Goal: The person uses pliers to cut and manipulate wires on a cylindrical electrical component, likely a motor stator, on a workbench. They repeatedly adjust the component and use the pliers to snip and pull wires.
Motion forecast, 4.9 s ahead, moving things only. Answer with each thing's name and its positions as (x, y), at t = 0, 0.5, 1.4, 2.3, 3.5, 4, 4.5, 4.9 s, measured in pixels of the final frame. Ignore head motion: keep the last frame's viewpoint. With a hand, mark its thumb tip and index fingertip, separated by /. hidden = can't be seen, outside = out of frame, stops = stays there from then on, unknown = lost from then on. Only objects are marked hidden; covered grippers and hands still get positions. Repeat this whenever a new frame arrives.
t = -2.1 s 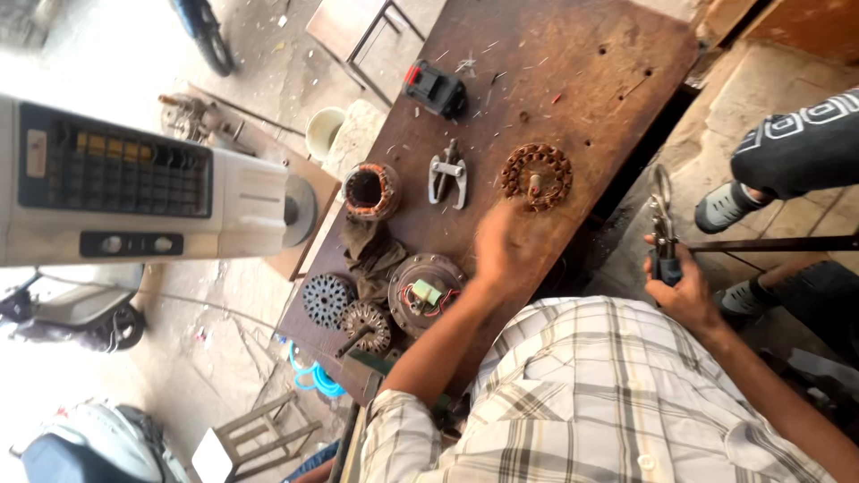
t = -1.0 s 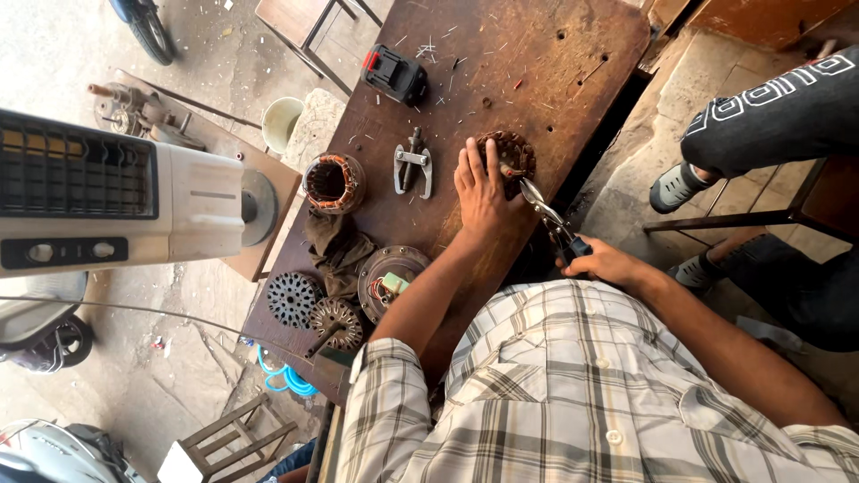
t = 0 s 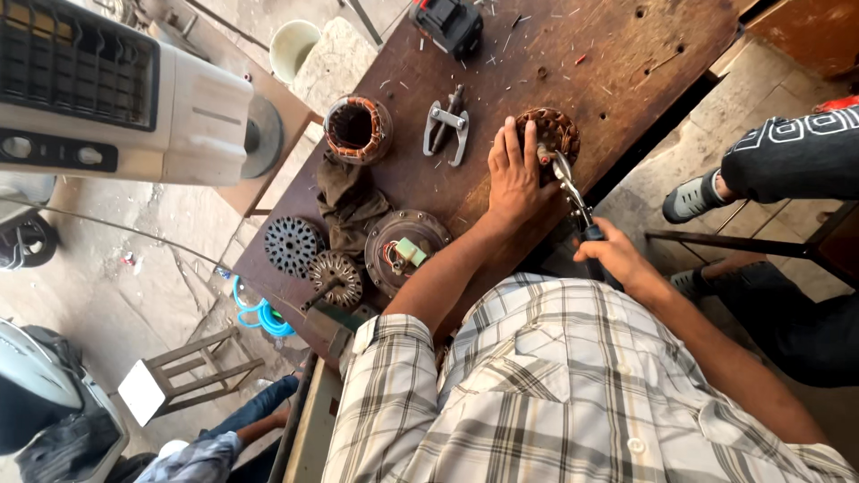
round copper-wound stator with shaft: (546, 138) (546, 143) (546, 144) (543, 148) (538, 160) (538, 147) (538, 140) (538, 140)
dark-handled cutting pliers: (578, 209) (579, 210) (616, 185) (597, 104) stops
left hand: (562, 188)/(529, 128) (561, 182)/(525, 128) (544, 195)/(538, 124) (526, 163)/(521, 157) (571, 257)/(570, 247) (534, 155)/(531, 135) (525, 150)/(517, 140) (525, 147)/(520, 142)
right hand: (582, 256)/(579, 240) (575, 257)/(570, 236) (608, 238)/(624, 217) (556, 184)/(565, 130) (546, 202)/(551, 150) (549, 185)/(548, 140) (529, 184)/(541, 130) (539, 182)/(543, 131)

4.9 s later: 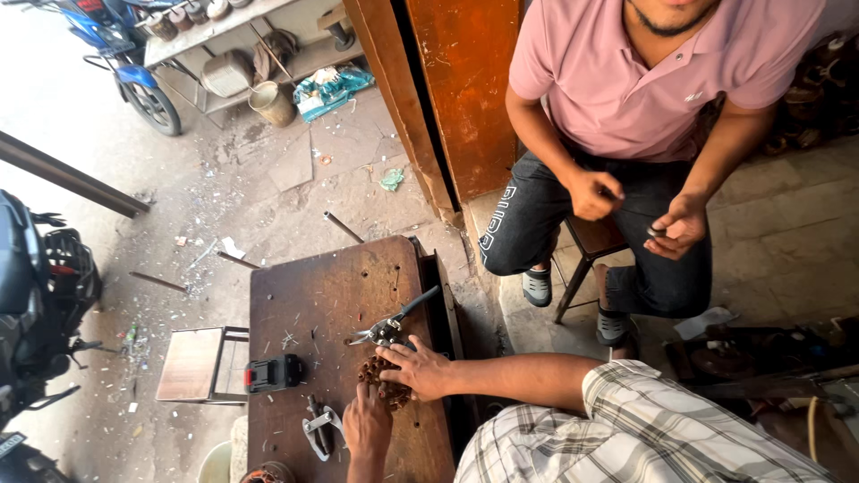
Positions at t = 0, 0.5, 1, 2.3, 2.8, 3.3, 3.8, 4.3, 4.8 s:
round copper-wound stator with shaft: (384, 381) (382, 386) (393, 387) (391, 392) (378, 380) (367, 372) (369, 377) (371, 382) (373, 387)
left hand: (381, 394)/(376, 394) (378, 402)/(375, 402) (395, 404)/(381, 393) (390, 407)/(384, 405) (377, 399)/(366, 387) (382, 392)/(371, 388) (377, 396)/(367, 383) (393, 387)/(382, 378) (388, 388)/(386, 386)
right hand: (414, 399)/(382, 374) (414, 405)/(381, 380) (427, 399)/(393, 379) (419, 408)/(391, 381) (396, 407)/(400, 396) (392, 390)/(398, 381) (383, 391)/(386, 381) stops

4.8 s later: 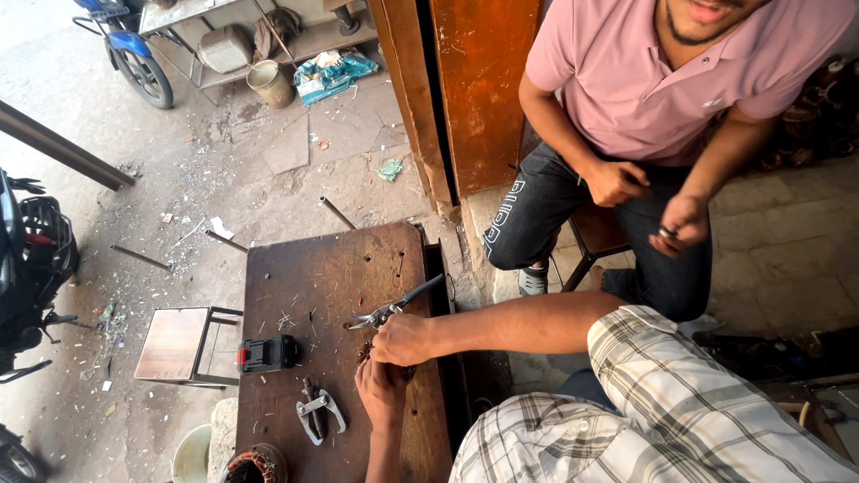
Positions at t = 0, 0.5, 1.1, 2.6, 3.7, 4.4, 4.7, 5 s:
round copper-wound stator with shaft: (376, 357) (383, 357) (384, 358) (368, 368) (367, 373) (381, 373) stops
left hand: (390, 360)/(388, 357) (390, 363)/(387, 353) (388, 359)/(384, 348) (387, 374)/(374, 362) (392, 367)/(382, 372) (372, 371)/(365, 367) (367, 372)/(363, 373) (369, 374)/(372, 376)
right hand: (387, 356)/(393, 350) (387, 359)/(390, 349) (383, 336)/(385, 338) (390, 391)/(379, 373) (415, 322)/(413, 314) (488, 340)/(492, 327) (461, 296)/(462, 284) (464, 325)/(466, 316)

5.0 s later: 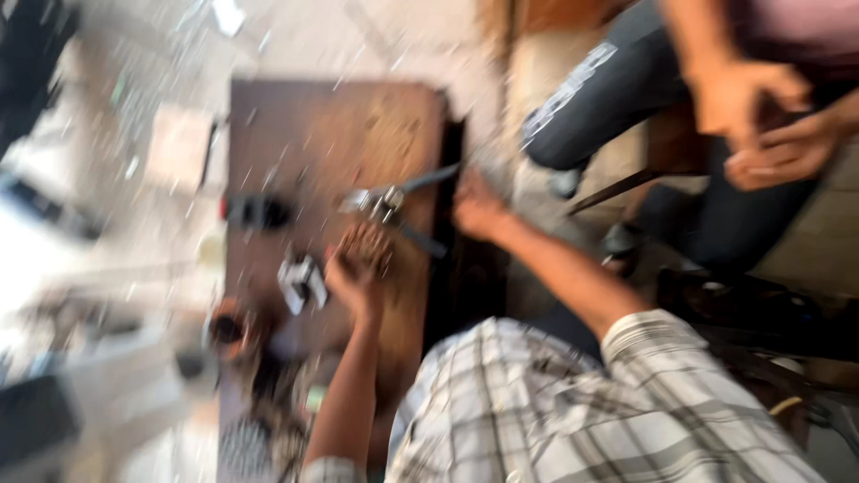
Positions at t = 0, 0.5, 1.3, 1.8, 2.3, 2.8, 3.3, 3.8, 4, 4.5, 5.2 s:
round copper-wound stator with shaft: (364, 251) (364, 269) (363, 277) (372, 256) (383, 252) (381, 255) (381, 258) (381, 257) (383, 257) (372, 256) (383, 255)
green-handled screwdriver: hidden hidden hidden (509, 227) (438, 235) (422, 254) (411, 251) (425, 254) (417, 246) hidden hidden
left hand: (351, 257)/(353, 259) (358, 270)/(354, 270) (354, 282)/(333, 291) (368, 258)/(362, 259) (383, 255)/(372, 242) (392, 268)/(385, 241) (393, 264)/(388, 243) (393, 267)/(388, 244) (391, 266)/(386, 242) (391, 257)/(383, 237) (390, 261)/(365, 244)
right hand: (459, 217)/(463, 207) (478, 213)/(485, 211) (460, 231)/(453, 225) (506, 198)/(503, 199) (448, 237)/(426, 217) (428, 246)/(401, 245) (423, 244)/(401, 247) (427, 251)/(405, 245) (409, 244)/(397, 241) (382, 259)/(395, 238) (387, 239)/(393, 231)

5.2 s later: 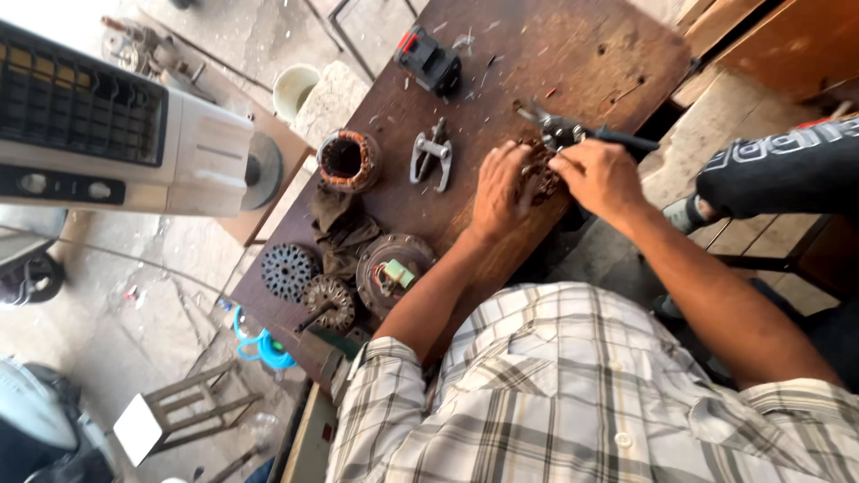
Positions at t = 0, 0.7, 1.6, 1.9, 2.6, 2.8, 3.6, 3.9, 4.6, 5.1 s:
round copper-wound stator with shaft: (533, 173) (522, 159) (520, 171) (522, 175) (513, 176) (515, 178) (517, 175) (514, 180) (520, 185) (521, 189)
short red wire: hidden hidden (522, 194) (523, 199) (487, 214) (479, 211) (447, 199) stops
thin dark wire: hidden hidden hidden hidden hidden hidden hidden (499, 206) (499, 221) (474, 214)
left hand: (533, 183)/(527, 151) (523, 172)/(510, 164) (507, 195)/(503, 191) (509, 204)/(505, 201) (462, 243)/(454, 242) (425, 220)/(419, 217) (514, 201)/(510, 196) (508, 202)/(499, 201) (495, 225)/(490, 219) (486, 247)/(487, 239)
right hand: (551, 160)/(558, 158) (537, 163)/(542, 156) (532, 217)/(514, 190) (526, 219)/(517, 194) (533, 215)/(532, 190) (534, 213)/(533, 191) (537, 215)/(536, 200) (529, 222)/(514, 193) (522, 223)/(514, 196) (519, 226)/(511, 197)

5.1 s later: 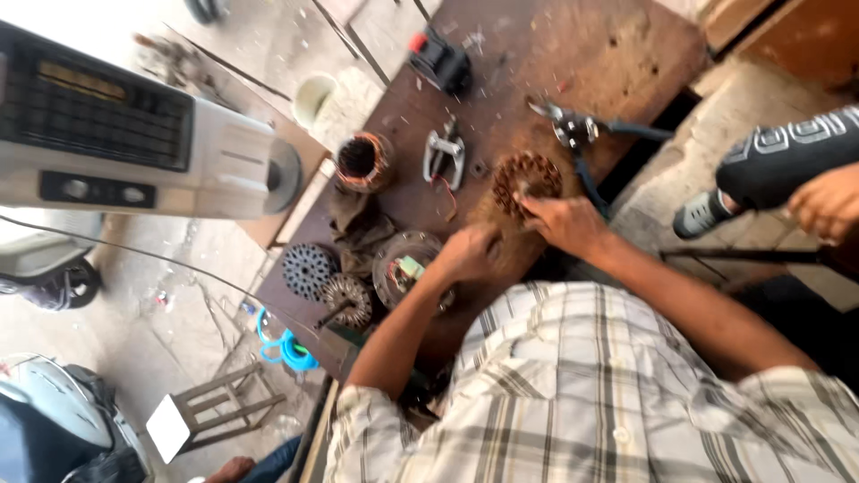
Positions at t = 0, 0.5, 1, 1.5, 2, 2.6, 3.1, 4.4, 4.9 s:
round copper-wound stator with shaft: (526, 185) (525, 165) (523, 179) (521, 174) (523, 165) (530, 172) (524, 179) (524, 183) (524, 163)
green-handled screwdriver: (530, 217) (527, 206) (538, 195) (561, 186) (554, 194) (536, 220) (534, 225) (608, 235) (634, 220)
thin dark wire: (481, 211) (456, 205) (432, 198) (427, 189) stops
short red wire: hidden hidden hidden hidden (510, 176) (515, 195) (508, 203) (442, 184) (436, 160)
left hand: (492, 243)/(493, 235) (501, 265)/(501, 259) (442, 211)/(431, 212) (532, 184)/(511, 187) (522, 177)/(519, 181) (516, 202)/(516, 204) (509, 211)/(508, 215) (446, 205)/(426, 189) (551, 200)/(498, 157)
right hand: (524, 223)/(516, 194) (526, 220)/(519, 197) (536, 193)/(539, 178) (559, 189)/(562, 173) (548, 196)/(550, 185) (538, 216)/(518, 187) (526, 221)/(523, 192) (595, 220)/(592, 214) (622, 231)/(619, 219)

